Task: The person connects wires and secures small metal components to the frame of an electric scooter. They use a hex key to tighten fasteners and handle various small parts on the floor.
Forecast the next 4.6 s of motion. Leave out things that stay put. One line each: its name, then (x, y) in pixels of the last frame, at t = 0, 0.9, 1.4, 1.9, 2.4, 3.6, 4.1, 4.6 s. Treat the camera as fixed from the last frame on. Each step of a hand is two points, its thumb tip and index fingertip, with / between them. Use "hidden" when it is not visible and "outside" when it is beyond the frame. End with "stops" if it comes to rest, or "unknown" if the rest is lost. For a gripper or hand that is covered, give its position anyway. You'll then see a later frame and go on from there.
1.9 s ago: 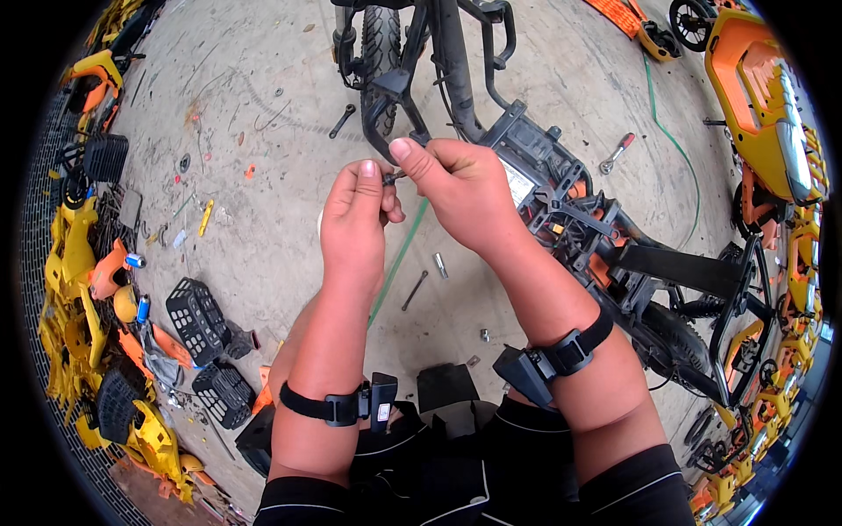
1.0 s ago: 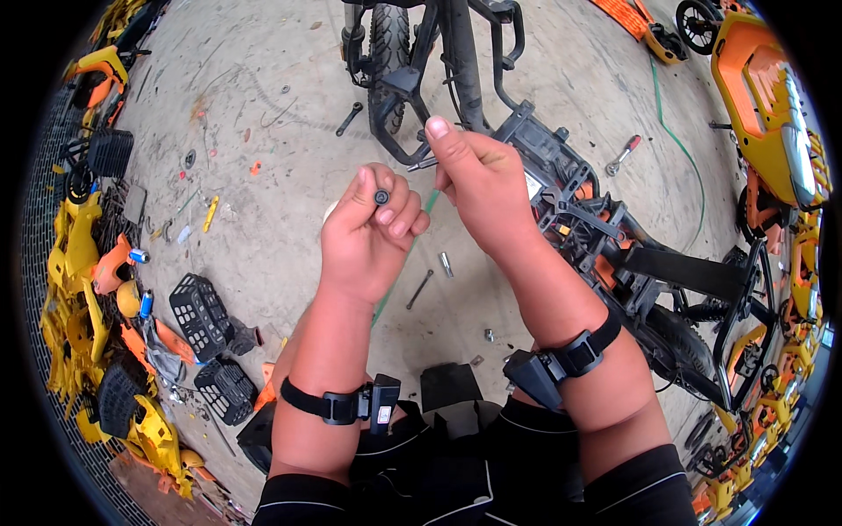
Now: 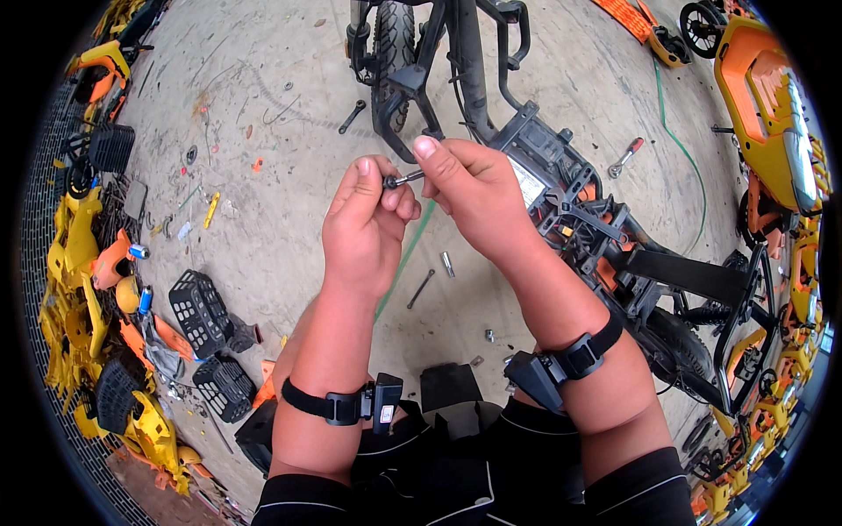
long steel hex driver bit: (410, 176) (411, 167) (425, 169) (436, 188) (437, 197) (473, 224) (489, 246) (498, 243)
black socket-head bolt: (389, 183) (398, 170) (395, 187) (392, 203) (401, 205) (438, 224) hidden hidden
left hand: (360, 158)/(389, 174) (380, 159)/(392, 163) (391, 165)/(404, 167) (418, 189)/(419, 188) (425, 195)/(430, 192) (465, 219)/(461, 219) (480, 233)/(481, 238) (493, 238)/(491, 240)
right hand: (420, 143)/(428, 193) (415, 144)/(443, 185) (427, 136)/(439, 197) (474, 137)/(453, 201) (527, 204)/(518, 204) (482, 227)/(479, 223) (508, 247)/(507, 249) (519, 235)/(514, 234)

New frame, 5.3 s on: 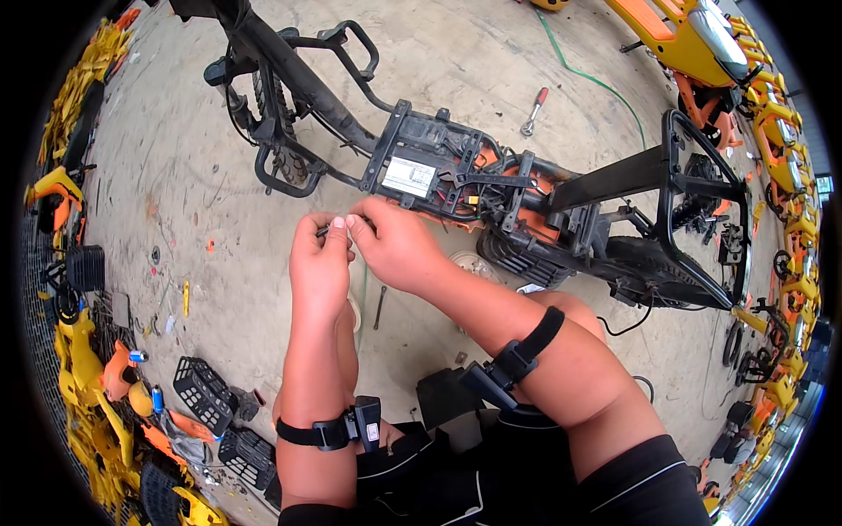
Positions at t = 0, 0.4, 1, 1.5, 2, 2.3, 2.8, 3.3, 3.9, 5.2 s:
long steel hex driver bit: (350, 225) (364, 217) (370, 223) (375, 222) (376, 216) (376, 219) (374, 225) (376, 222) (376, 224) (368, 228)
black socket-head bolt: (324, 231) (332, 231) (340, 232) (347, 232) (347, 234) (348, 235) hidden hidden hidden hidden
left hand: (341, 219)/(342, 220) (346, 221)/(349, 220) (353, 224)/(359, 221) (358, 219)/(365, 221) (359, 215)/(367, 222) (360, 216)/(369, 223) (351, 217)/(363, 215) (351, 216)/(364, 204) (353, 214)/(365, 201) (347, 210)/(365, 200)
right hand: (354, 222)/(358, 221) (368, 224)/(376, 213) (384, 221)/(390, 213) (387, 216)/(389, 216) (384, 205)/(386, 212) (381, 203)/(385, 219) (378, 201)/(388, 230) (382, 195)/(389, 231) (378, 193)/(373, 228) (366, 201)/(371, 246)

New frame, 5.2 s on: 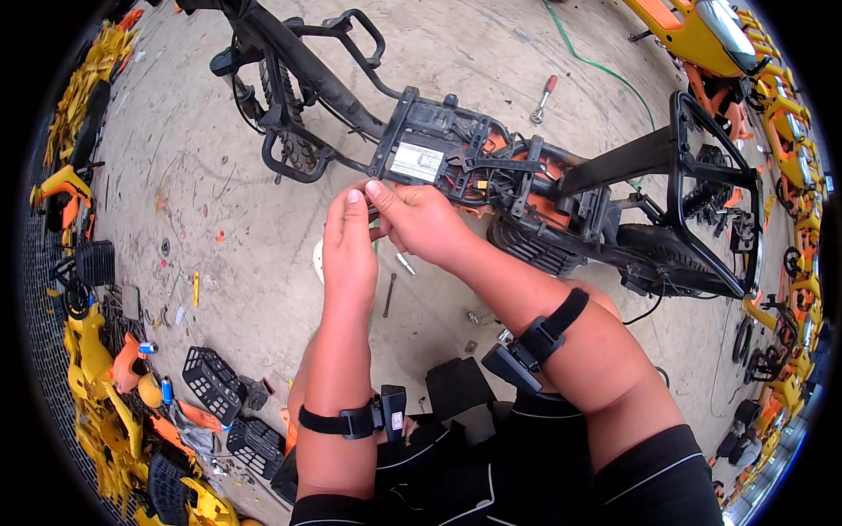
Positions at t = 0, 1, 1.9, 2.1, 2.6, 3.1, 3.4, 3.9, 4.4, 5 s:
long steel hex driver bit: (374, 210) hidden hidden hidden (375, 180) (367, 195) stops
black socket-head bolt: hidden hidden (339, 211) (335, 207) (351, 176) (339, 194) (343, 195) (335, 197) stops
left hand: (352, 191)/(371, 183) (355, 189)/(373, 181) (370, 188)/(368, 166) (380, 196)/(373, 168) (340, 198)/(304, 177) (336, 192)/(346, 183) (337, 194)/(351, 187) (325, 197)/(339, 190) stops
right hand: (371, 183)/(376, 229) (370, 193)/(371, 225) (375, 193)/(367, 219) (373, 189)/(365, 216) (391, 164)/(378, 199) (382, 174)/(374, 210) (381, 173)/(372, 211) (378, 183)/(372, 203) (376, 193)/(373, 200) (383, 178)/(378, 204)

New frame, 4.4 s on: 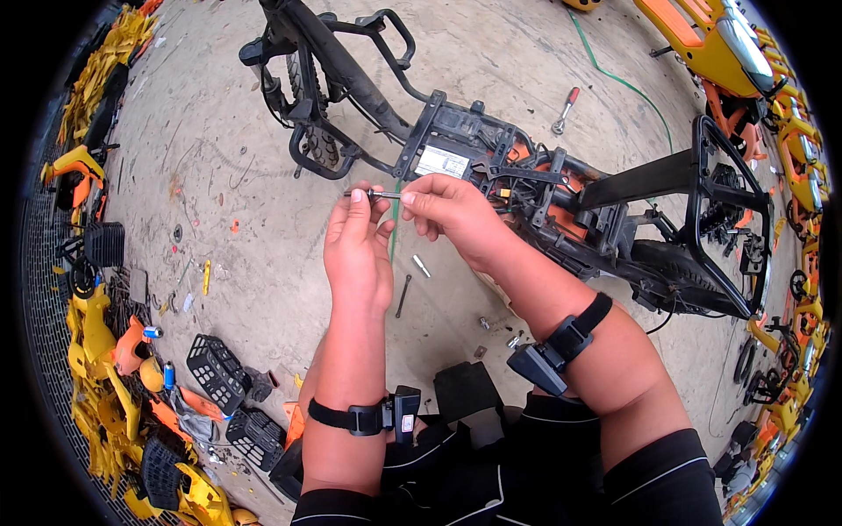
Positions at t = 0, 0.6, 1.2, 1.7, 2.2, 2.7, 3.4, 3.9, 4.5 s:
long steel hex driver bit: (389, 195) (395, 194) (399, 200) (385, 203) (336, 196) hidden hidden hidden hidden
black socket-head bolt: (360, 193) (363, 196) (363, 199) (352, 196) (305, 185) hidden hidden hidden hidden
silver deep socket: (421, 266) (421, 266) (421, 266) (421, 266) (421, 266) (421, 266) (438, 287) (435, 283) (431, 279)
left hand: (354, 193)/(365, 187) (356, 193)/(368, 186) (362, 191)/(374, 189) (350, 188)/(370, 181) (304, 180)/(327, 172) (373, 148)/(404, 158) (444, 188)/(455, 202) (427, 246)/(424, 250) (403, 250)/(405, 256)
right hand: (407, 196)/(402, 202) (415, 181)/(407, 206) (416, 180)/(416, 221) (402, 183)/(399, 227) (386, 210)/(400, 237) (431, 260)/(435, 254) (436, 291)/(441, 289) (413, 288)/(431, 290) (424, 283)/(435, 285)

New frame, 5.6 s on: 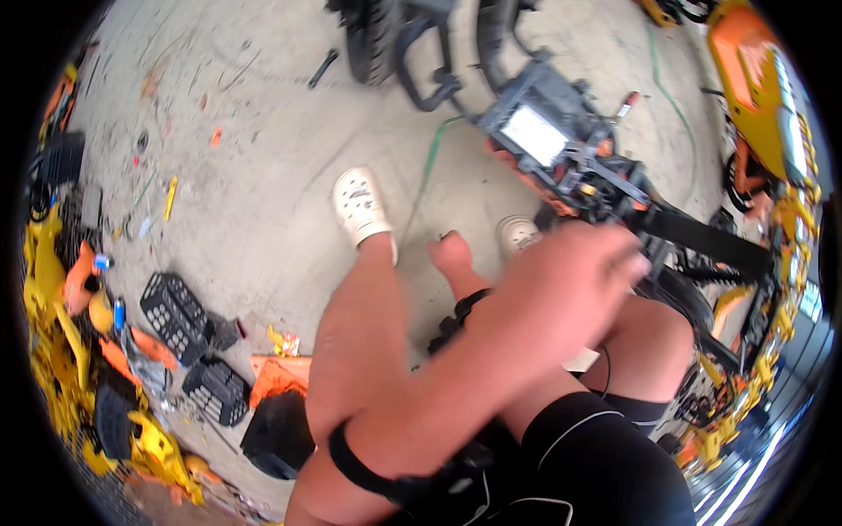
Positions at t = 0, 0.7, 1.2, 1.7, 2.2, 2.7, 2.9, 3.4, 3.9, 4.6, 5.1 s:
long steel hex driver bit: hidden (663, 333) (578, 349) (609, 338) (653, 343) (689, 350) (689, 349) (657, 346) (757, 420) hidden hidden
black socket-head bolt: hidden hidden (573, 336) (622, 336) (661, 334) (693, 331) (692, 332) (660, 333) (780, 426) hidden hidden
long dark metal rod: (438, 238) (631, 288) (771, 333) (772, 338) (773, 343) (774, 346) (774, 347) (775, 350) hidden hidden hidden
left hand: (633, 260)/(621, 249) (708, 311)/(699, 258) (572, 332)/(582, 321) (615, 318)/(620, 314) (663, 314)/(668, 313) (699, 319)/(704, 318) (701, 319)/(703, 317) (672, 321)/(669, 322) unknown

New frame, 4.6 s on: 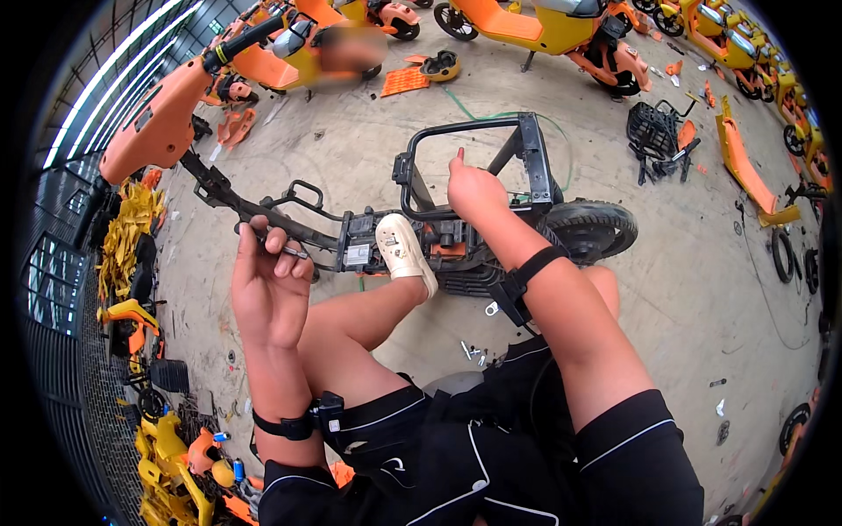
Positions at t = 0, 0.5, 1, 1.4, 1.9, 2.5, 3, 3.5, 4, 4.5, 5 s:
long steel hex driver bit: (289, 250) (282, 224) (289, 258) (288, 294) (288, 335) (431, 334) (443, 326) (455, 318) (470, 309) hidden hidden
black socket-head bolt: (254, 233) (249, 205) (252, 236) (260, 278) (258, 320) hidden hidden hidden hidden hidden hidden
left hand: (242, 231)/(262, 218) (228, 195)/(251, 183) (231, 224)/(251, 212) (243, 267)/(259, 262) (240, 312)/(259, 306) (437, 337)/(439, 343) (444, 396)/(441, 402) (493, 394)/(495, 394) (464, 315)/(467, 320) (290, 288)/(322, 298) (264, 191)/(305, 197)
right hand: (461, 182)/(462, 176) (463, 198)/(464, 188) (465, 194)/(473, 185) (466, 191)/(476, 179) (463, 184)/(471, 172) (466, 183)/(481, 183) (462, 185)/(475, 185) (460, 202)/(466, 196) (462, 186)/(470, 175) stops

